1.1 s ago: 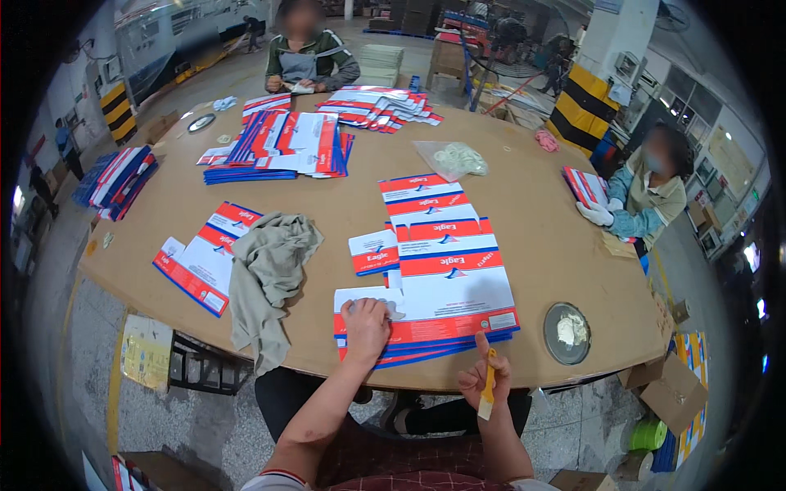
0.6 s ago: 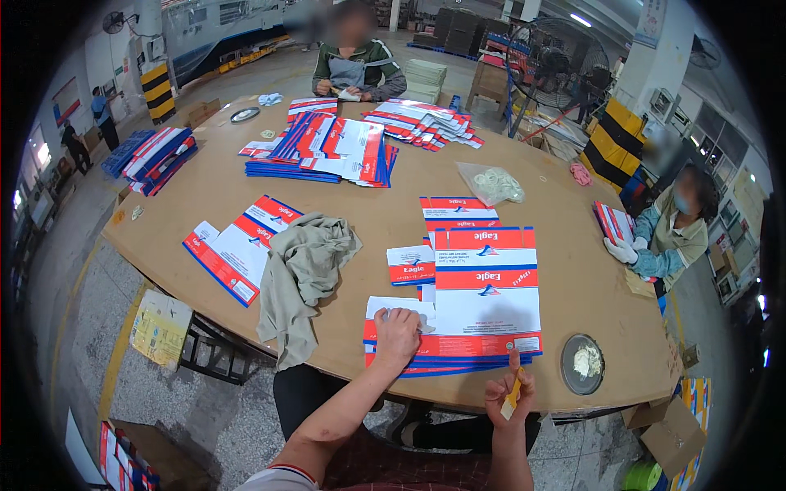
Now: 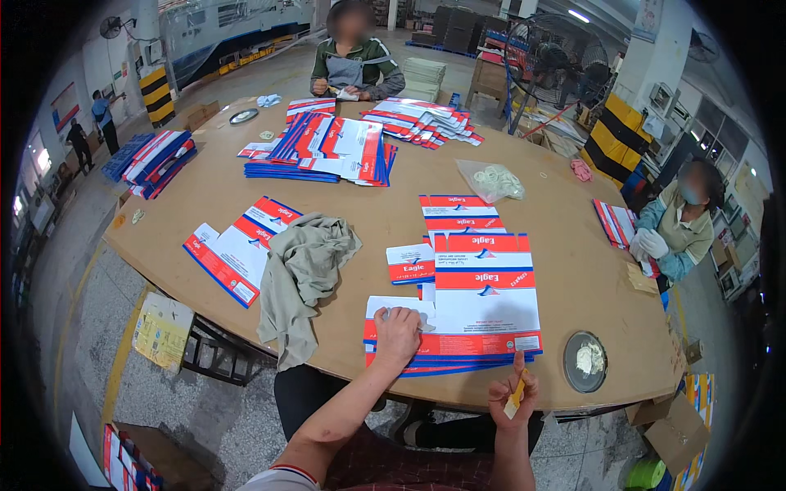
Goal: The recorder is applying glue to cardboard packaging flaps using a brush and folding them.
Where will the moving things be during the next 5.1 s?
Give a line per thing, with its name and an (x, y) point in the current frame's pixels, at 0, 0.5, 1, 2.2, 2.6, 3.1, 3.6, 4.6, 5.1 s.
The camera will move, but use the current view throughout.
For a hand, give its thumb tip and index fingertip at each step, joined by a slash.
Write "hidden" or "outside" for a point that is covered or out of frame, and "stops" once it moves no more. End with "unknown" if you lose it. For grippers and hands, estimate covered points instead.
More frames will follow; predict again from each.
yellow glue brush: (517, 395) (511, 366) (484, 347) (387, 153) (401, 153) (595, 224) (536, 394) (473, 314) (472, 321)
right hand: (526, 374)/(518, 350) (520, 340)/(509, 314) (494, 322)/(477, 294) (401, 140)/(404, 143) (416, 138)/(417, 141) (607, 228)/(605, 231) (551, 372)/(545, 351) (498, 311)/(485, 307) (480, 314)/(477, 319)

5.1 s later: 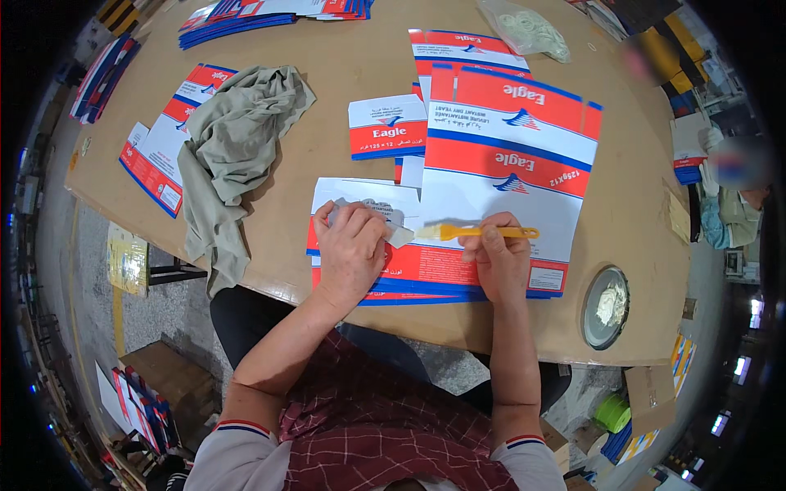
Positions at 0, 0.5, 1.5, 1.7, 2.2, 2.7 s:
yellow glue brush: (476, 232) (473, 234) (464, 227) (508, 224) (509, 215) (528, 207)
left hand: (376, 234)/(382, 232) (374, 234)/(380, 230) (379, 236)/(381, 230) (393, 233)/(397, 228) (386, 218)/(391, 210) (408, 213)/(417, 199)
right hand: (491, 224)/(484, 229) (471, 224)/(476, 229) (472, 216)/(475, 230) (520, 212)/(519, 226) (527, 208)/(520, 202) (553, 206)/(544, 220)

